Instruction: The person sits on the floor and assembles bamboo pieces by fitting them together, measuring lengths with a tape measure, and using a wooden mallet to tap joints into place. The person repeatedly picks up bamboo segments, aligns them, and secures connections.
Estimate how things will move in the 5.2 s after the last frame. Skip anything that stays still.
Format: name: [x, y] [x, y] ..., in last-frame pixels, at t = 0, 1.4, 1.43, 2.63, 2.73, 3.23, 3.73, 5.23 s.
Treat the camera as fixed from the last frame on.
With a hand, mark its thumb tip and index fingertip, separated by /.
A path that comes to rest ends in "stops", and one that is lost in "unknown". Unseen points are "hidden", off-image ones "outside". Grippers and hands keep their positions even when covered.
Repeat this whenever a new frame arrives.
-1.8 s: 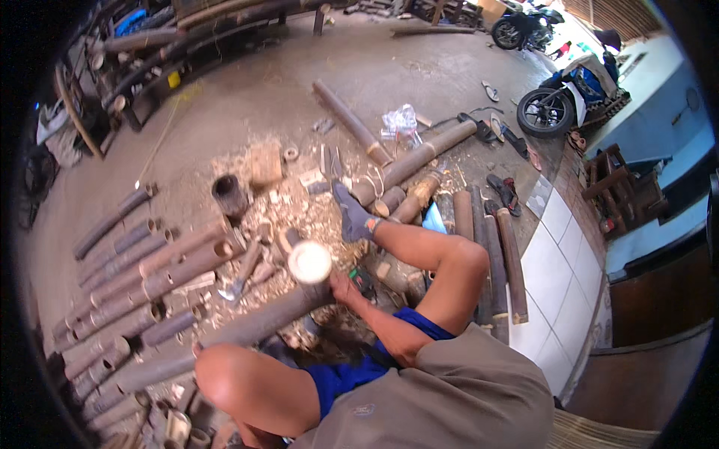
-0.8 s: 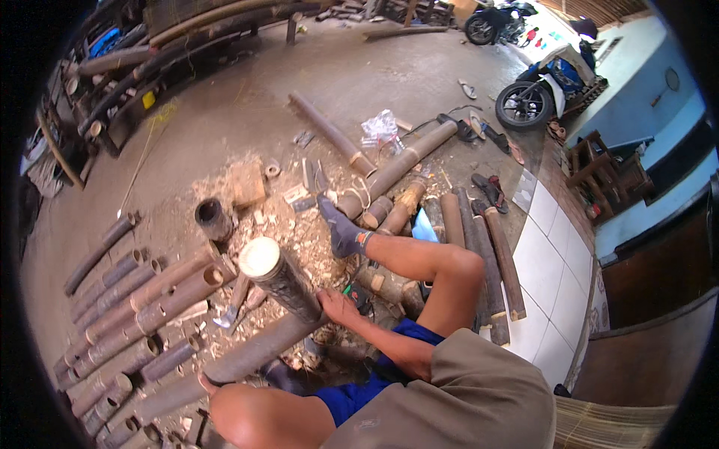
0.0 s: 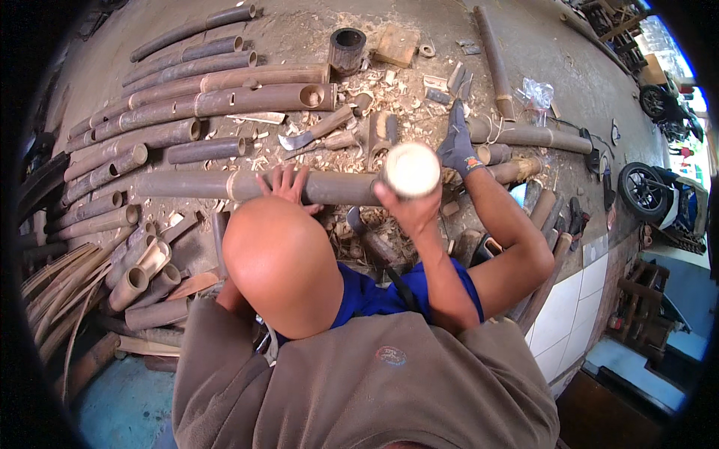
long bamboo pole with a round hole near its end: [267, 186] [292, 173] [292, 173] [273, 164] [274, 164] [271, 165] [270, 171] [266, 174]
short dark bamboo piece with a pale end: [409, 174] [395, 114] [395, 115] [460, 101] [454, 103] [451, 110] stops
curved carving knife with a pale wooden handle: [321, 128] [321, 128] [321, 128] [321, 128] [321, 128] [321, 128] [321, 128] [339, 101]
left hand: [318, 207]/[299, 166] [405, 152]/[392, 114] [406, 150]/[392, 114] [357, 169]/[348, 139] [355, 173]/[348, 141] [354, 176]/[348, 141] [349, 180]/[348, 143] [352, 178]/[350, 146]
right hand: [372, 189]/[417, 143] [377, 128]/[410, 89] [379, 124]/[406, 88] [453, 120]/[471, 123] [452, 127]/[469, 125] [360, 230]/[372, 220] [391, 199]/[400, 188] [348, 110]/[349, 101]

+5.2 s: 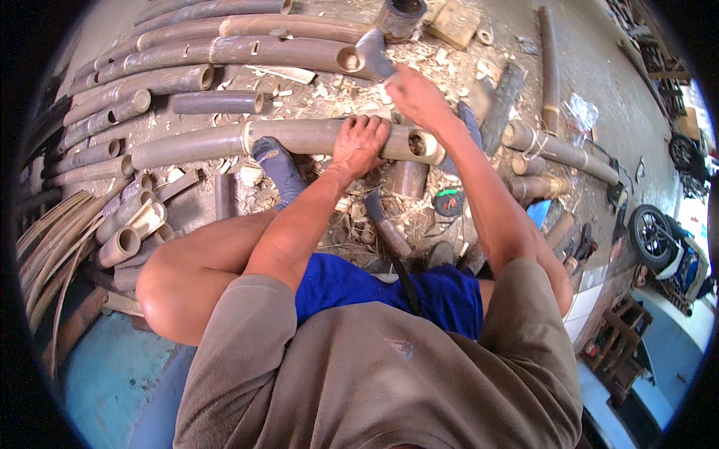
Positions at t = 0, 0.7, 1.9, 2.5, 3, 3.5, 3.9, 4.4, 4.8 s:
long bamboo pole with a round hole near its end: [283, 137] [300, 136] stops
curved carving knife with a pale wooden handle: [388, 73] [422, 190] [423, 203] [379, 183] [408, 189] [366, 148] [373, 183] [381, 159] [462, 177]
left hand: [379, 157]/[385, 123] [399, 168]/[391, 122] [403, 162]/[394, 124] [393, 149]/[395, 122] [396, 161]/[397, 125] [395, 146]/[393, 123] [398, 145]/[395, 125] [398, 140]/[389, 124] [418, 155]/[387, 127]
right hand: [393, 84]/[395, 74] [416, 204]/[419, 188] [408, 192]/[408, 190] [392, 150]/[387, 161] [393, 188]/[400, 189] [398, 116]/[385, 125] [386, 140]/[381, 147] [409, 127]/[399, 133] [440, 167]/[444, 167]

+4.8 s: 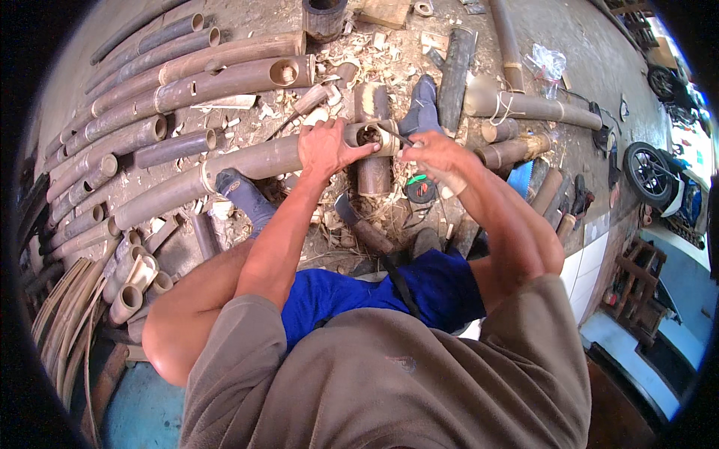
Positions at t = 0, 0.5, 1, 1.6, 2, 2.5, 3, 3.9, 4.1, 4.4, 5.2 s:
curved carving knife with a pale wooden handle: [427, 159] [390, 179] [321, 150] [409, 154] [417, 66] [376, 72] [384, 77] [311, 125] [347, 97] [396, 92] [361, 90]
left hand: [375, 148]/[340, 128] [353, 163]/[334, 128] [340, 145]/[331, 131] [384, 134]/[370, 97] [404, 41]/[398, 89] [357, 76]/[366, 105] [362, 76]/[364, 104] [337, 133]/[326, 125] [366, 108]/[361, 107] [392, 74]/[382, 98] [362, 87]/[356, 106]
right hand: [400, 155]/[406, 153] [373, 188]/[377, 184] [341, 120]/[333, 130] [407, 169]/[410, 129] [414, 40]/[411, 50] [361, 55]/[359, 61] [368, 54]/[369, 60] [286, 130]/[298, 114] [330, 87]/[330, 87] [394, 53]/[394, 59] [343, 61]/[344, 66]

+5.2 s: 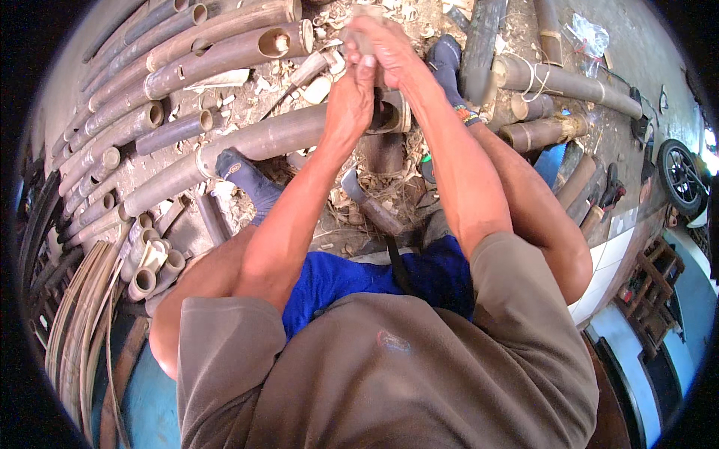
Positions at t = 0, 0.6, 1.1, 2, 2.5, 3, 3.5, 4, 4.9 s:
curved carving knife with a pale wooden handle: [367, 58] [453, 68] [413, 178] [359, 185] [378, 188] [317, 129] [369, 185] [353, 166] [421, 187]
left hand: [366, 56]/[365, 75] [414, 50]/[416, 89] [362, 131]/[347, 89] [363, 127]/[350, 91] [369, 132]/[355, 94] [360, 119]/[350, 95] [359, 137]/[348, 95] [350, 119]/[347, 95] [360, 140]/[343, 94]
right hand: [341, 27]/[345, 31] [439, 39]/[483, 6] [399, 179]/[403, 158] [346, 147]/[350, 153] [352, 169]/[364, 170] [339, 89]/[334, 101] [351, 152]/[355, 158] [370, 112]/[357, 126] [410, 188]/[426, 145]

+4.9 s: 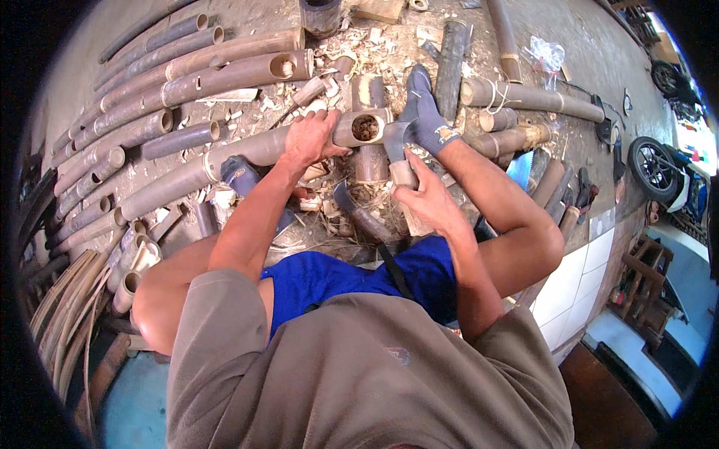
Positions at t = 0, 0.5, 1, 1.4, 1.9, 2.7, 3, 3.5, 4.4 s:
long bamboo pole with a round hole near its end: [256, 150] [256, 153] [256, 153] [256, 153] [256, 153] [256, 153] [250, 146] [250, 157] [102, 110]
curved carving knife with a pale wooden handle: [404, 180] [412, 51] [376, 73] [319, 92] [430, 99] [370, 208] stops
left hand: [349, 153]/[335, 114] [402, 35]/[402, 82] [370, 58]/[371, 95] [314, 106]/[333, 113] [331, 49]/[368, 74] [85, 374]/[76, 339] [194, 208]/[218, 195] [202, 169]/[219, 157] [97, 118]/[67, 113]
right hand: [395, 185]/[406, 150] [422, 34]/[419, 38] [372, 43]/[371, 49] [285, 97]/[292, 100] [417, 63]/[413, 73] [354, 163]/[372, 152] [377, 118]/[394, 110] [384, 130]/[404, 149] [392, 175]/[412, 155]

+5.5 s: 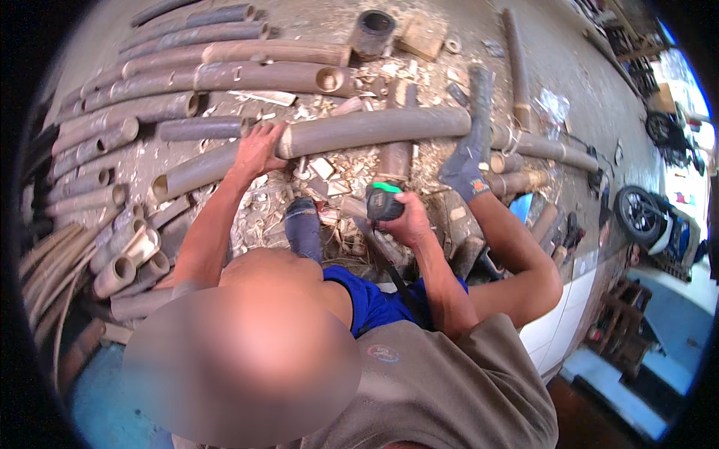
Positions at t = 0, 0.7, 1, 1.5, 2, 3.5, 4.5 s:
long bamboo pole with a round hole near its end: [315, 136] [303, 148] [301, 148] [299, 147] [299, 147] [318, 152] [314, 154]
green and black tape measure: [384, 201] [338, 191] [334, 188] [309, 175] [357, 143] [395, 134] [396, 135]
left hand: [279, 166]/[281, 122] [295, 170]/[295, 128] [294, 168]/[293, 129] [308, 169]/[311, 169] [178, 182]/[185, 187] [325, 153]/[311, 129] [326, 148]/[315, 126]
right hand: [398, 192]/[375, 181] [340, 186]/[336, 173] [334, 182]/[335, 169] [310, 187]/[314, 157] [379, 150]/[371, 126] [395, 147]/[389, 125] [393, 149]/[387, 126]

